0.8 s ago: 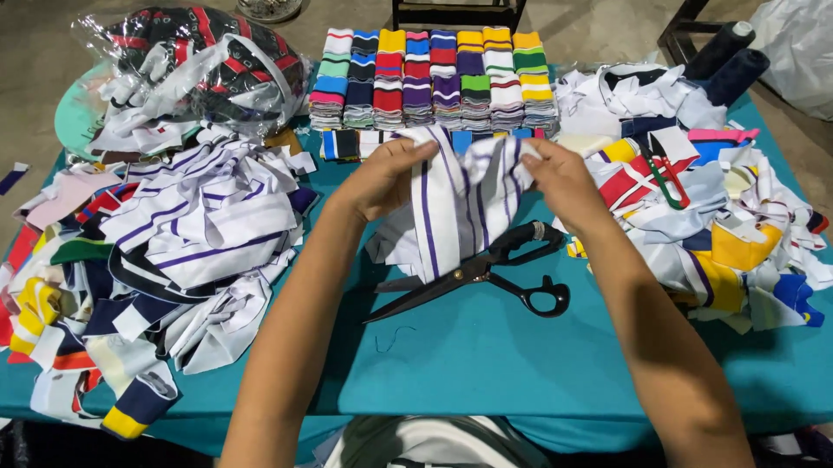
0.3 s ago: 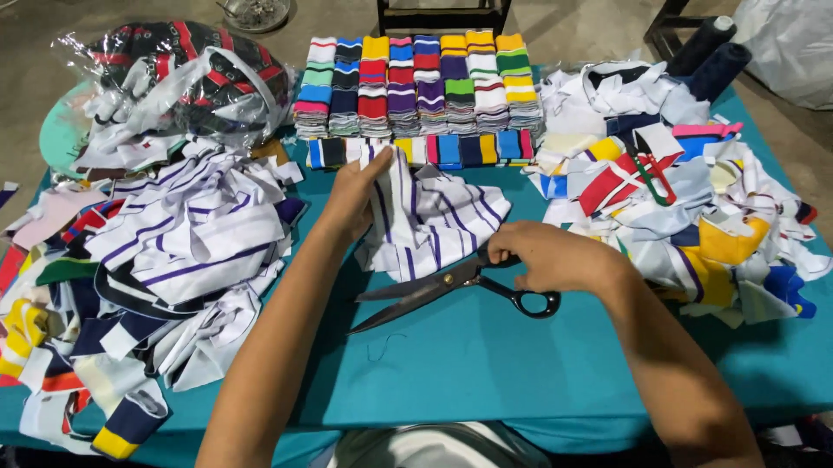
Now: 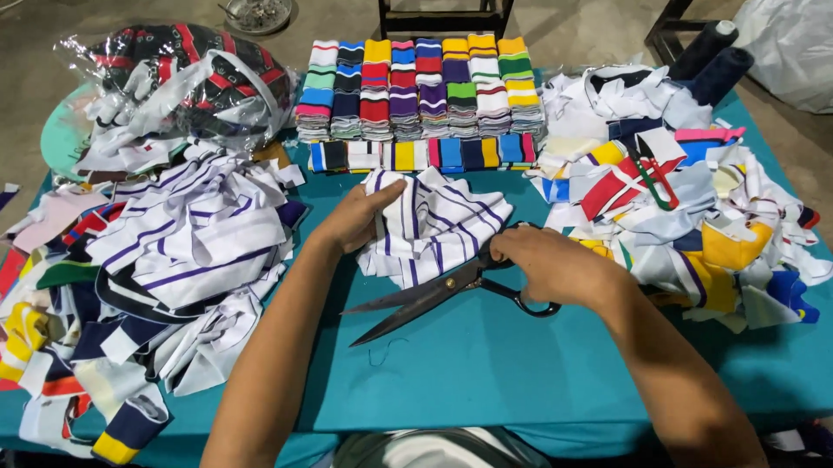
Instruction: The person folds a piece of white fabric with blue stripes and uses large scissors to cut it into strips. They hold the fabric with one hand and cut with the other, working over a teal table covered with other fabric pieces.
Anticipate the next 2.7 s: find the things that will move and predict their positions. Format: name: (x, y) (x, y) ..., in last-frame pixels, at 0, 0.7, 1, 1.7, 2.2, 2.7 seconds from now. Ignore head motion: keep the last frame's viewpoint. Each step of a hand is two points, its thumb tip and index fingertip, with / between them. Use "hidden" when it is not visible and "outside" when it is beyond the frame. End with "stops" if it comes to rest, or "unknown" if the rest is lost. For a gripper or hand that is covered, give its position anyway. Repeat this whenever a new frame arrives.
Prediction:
white fabric with blue stripes: (427, 226) (419, 224) (410, 218) (386, 188) (349, 157) (389, 154)
large black scissors: (458, 279) (454, 288) (468, 240) (458, 195) (441, 209) (451, 191)
left hand: (409, 179)/(415, 187) (366, 166)/(384, 174) (357, 164)/(367, 163) (366, 131)/(350, 108) (324, 121)/(287, 76) (403, 163)/(370, 71)
right hand: (529, 294)/(498, 260) (527, 303)/(482, 252) (536, 286)/(495, 223) (485, 258)/(463, 235) (474, 277)/(452, 246) (471, 263)/(447, 221)

